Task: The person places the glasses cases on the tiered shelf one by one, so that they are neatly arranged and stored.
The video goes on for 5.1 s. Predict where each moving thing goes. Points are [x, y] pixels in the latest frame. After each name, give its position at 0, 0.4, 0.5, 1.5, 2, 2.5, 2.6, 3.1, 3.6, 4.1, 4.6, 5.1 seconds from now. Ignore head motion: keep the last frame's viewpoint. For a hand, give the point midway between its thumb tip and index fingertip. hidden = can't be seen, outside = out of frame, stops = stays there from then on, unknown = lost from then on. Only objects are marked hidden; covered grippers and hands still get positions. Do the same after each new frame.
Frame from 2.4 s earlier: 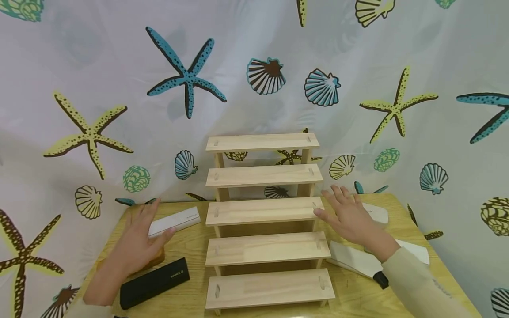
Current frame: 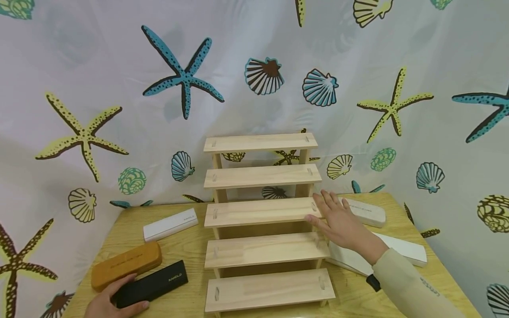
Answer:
black rectangular glasses case: [151, 285] [151, 285] [151, 285] [140, 243] [151, 211] [184, 185] [189, 181] [215, 158] [237, 148] [258, 142] [275, 139] [283, 139]
left hand: [140, 272] [141, 275] [141, 275] [129, 236] [138, 209] [170, 185] [174, 181] [197, 162] [217, 150] [237, 146] [250, 142] [258, 140]

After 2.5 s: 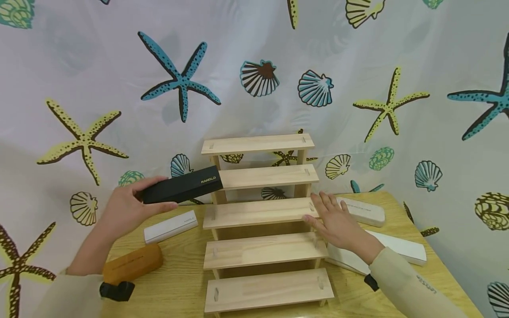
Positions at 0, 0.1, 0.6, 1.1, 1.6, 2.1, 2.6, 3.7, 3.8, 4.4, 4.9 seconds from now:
black rectangular glasses case: [182, 187] [187, 183] [213, 160] [234, 150] [255, 144] [272, 140] [280, 140] [286, 139] stops
left hand: [168, 187] [172, 184] [195, 164] [214, 152] [234, 147] [248, 143] [255, 141] [259, 140] [259, 140] [258, 138] [243, 132]

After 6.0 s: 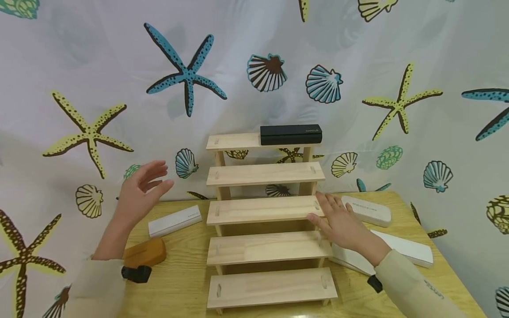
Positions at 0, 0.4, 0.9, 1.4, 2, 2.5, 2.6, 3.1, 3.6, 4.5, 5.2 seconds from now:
orange-brown glasses case: [141, 254] [141, 254] [141, 254] [141, 254] [130, 260] [130, 259] [130, 259] [130, 258] [129, 258] [125, 218] [146, 179]
left hand: [165, 172] [139, 203] [116, 229] [112, 242] [118, 248] [118, 250] [118, 250] [119, 253] [119, 251] [116, 216] [131, 183]

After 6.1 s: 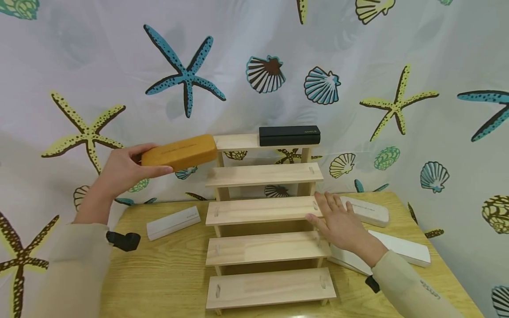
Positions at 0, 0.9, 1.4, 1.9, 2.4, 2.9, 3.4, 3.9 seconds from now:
orange-brown glasses case: [180, 154] [203, 144] [214, 142] [218, 140] [222, 139] [226, 138] stops
left hand: [162, 157] [186, 146] [196, 143] [199, 139] [204, 137] [208, 135] [210, 134] [208, 131]

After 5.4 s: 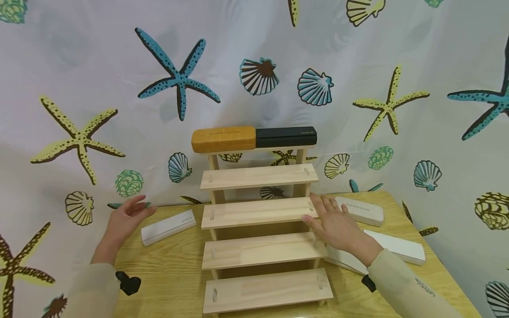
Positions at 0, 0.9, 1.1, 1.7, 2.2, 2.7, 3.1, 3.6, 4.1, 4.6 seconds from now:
white rectangular glasses case: [169, 228] [169, 226] [169, 226] [169, 227] [172, 229] [173, 228] [168, 227] [160, 210] [156, 197] [165, 190]
left hand: [149, 196] [148, 220] [149, 221] [151, 223] [157, 231] [158, 227] [152, 225] [142, 211] [137, 201] [143, 193]

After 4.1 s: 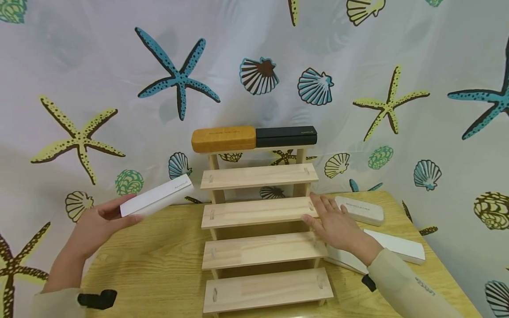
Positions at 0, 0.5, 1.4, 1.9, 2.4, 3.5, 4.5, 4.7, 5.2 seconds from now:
white rectangular glasses case: [157, 197] [166, 190] [198, 180] [213, 175] [224, 174] [227, 174] stops
left hand: [137, 200] [143, 193] [174, 181] [188, 176] [197, 174] [202, 173] [202, 172] [202, 172] [194, 166]

